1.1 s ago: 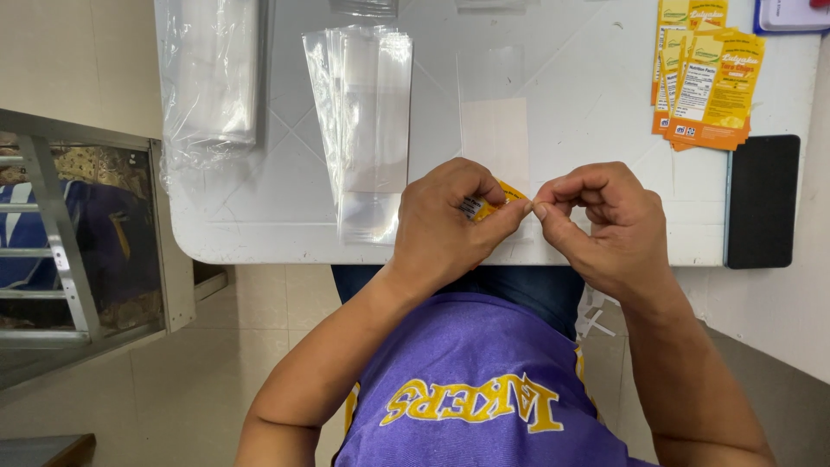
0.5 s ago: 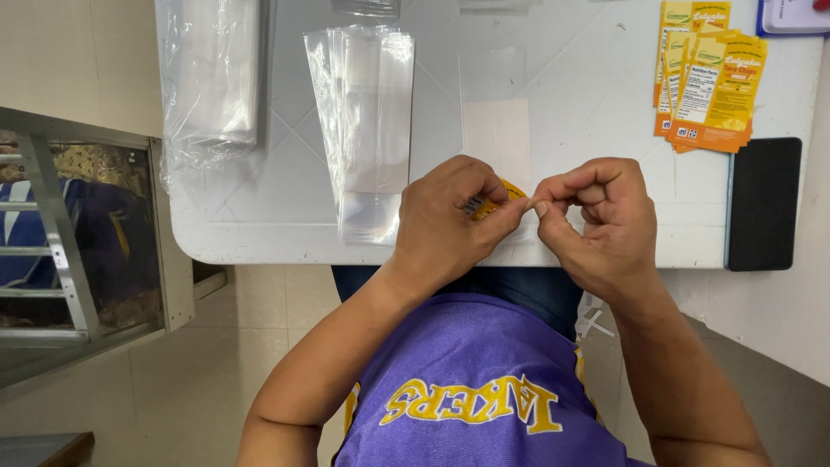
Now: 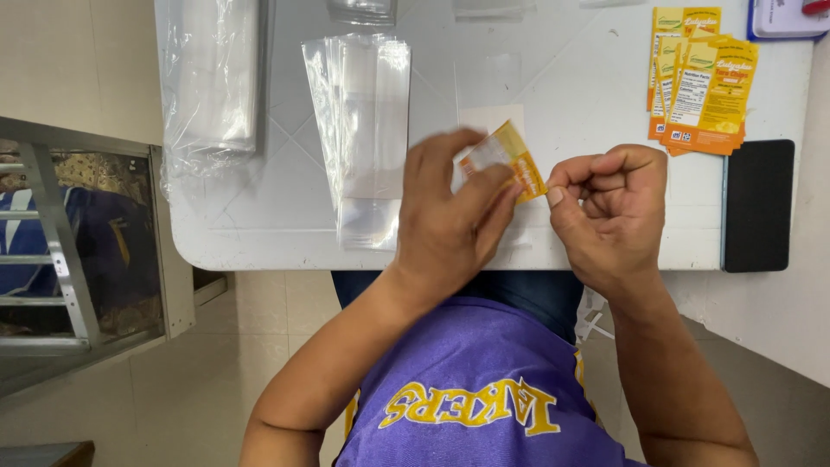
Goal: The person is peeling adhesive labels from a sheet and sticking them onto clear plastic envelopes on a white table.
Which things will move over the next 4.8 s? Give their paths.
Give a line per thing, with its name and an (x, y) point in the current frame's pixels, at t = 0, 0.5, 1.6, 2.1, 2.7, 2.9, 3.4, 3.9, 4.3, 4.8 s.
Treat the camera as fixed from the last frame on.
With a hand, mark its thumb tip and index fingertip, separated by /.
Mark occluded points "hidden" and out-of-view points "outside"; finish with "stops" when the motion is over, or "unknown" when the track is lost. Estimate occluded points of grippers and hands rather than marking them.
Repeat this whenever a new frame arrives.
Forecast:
yellow and orange adhesive label: (504, 165) (529, 157) (522, 162) (524, 172) (532, 189) (508, 220) (510, 225) (495, 165) (495, 156) (493, 155)
left hand: (517, 187)/(507, 173) (523, 190)/(528, 191) (527, 196)/(528, 200) (527, 196)/(531, 205) (522, 207)/(524, 216) (495, 206)/(497, 209) (509, 207)/(485, 176) (466, 172)/(475, 96) (480, 168)/(474, 166) (492, 173)/(480, 139)
right hand: (554, 192)/(600, 173) (539, 186)/(580, 176) (544, 193)/(571, 186) (545, 196)/(582, 190) (548, 190)/(588, 171) (535, 191)/(529, 184) (520, 231)/(510, 236) (504, 181)/(533, 182) (515, 170)/(530, 174) (514, 167)/(533, 170)

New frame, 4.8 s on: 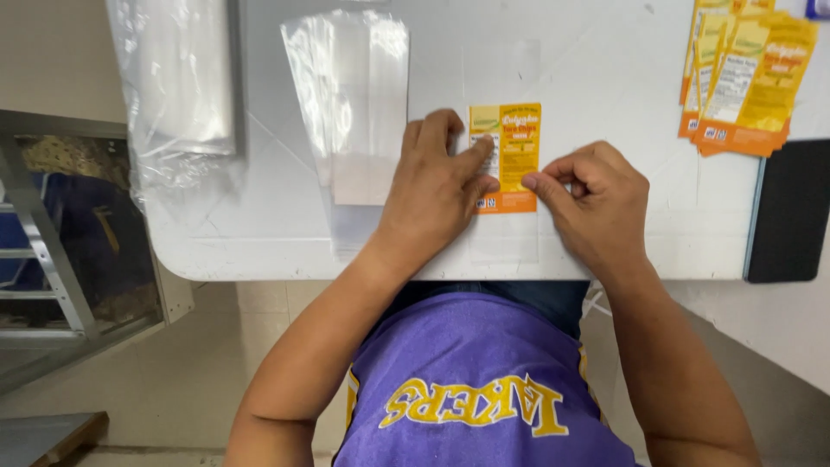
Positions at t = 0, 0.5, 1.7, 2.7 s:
left hand: (502, 179)/(489, 140) (497, 176)/(486, 140) (494, 178)/(485, 143) (471, 229)/(466, 176)
right hand: (526, 172)/(547, 175) (527, 170)/(546, 175) (522, 109)/(560, 100) (505, 154)/(511, 121)

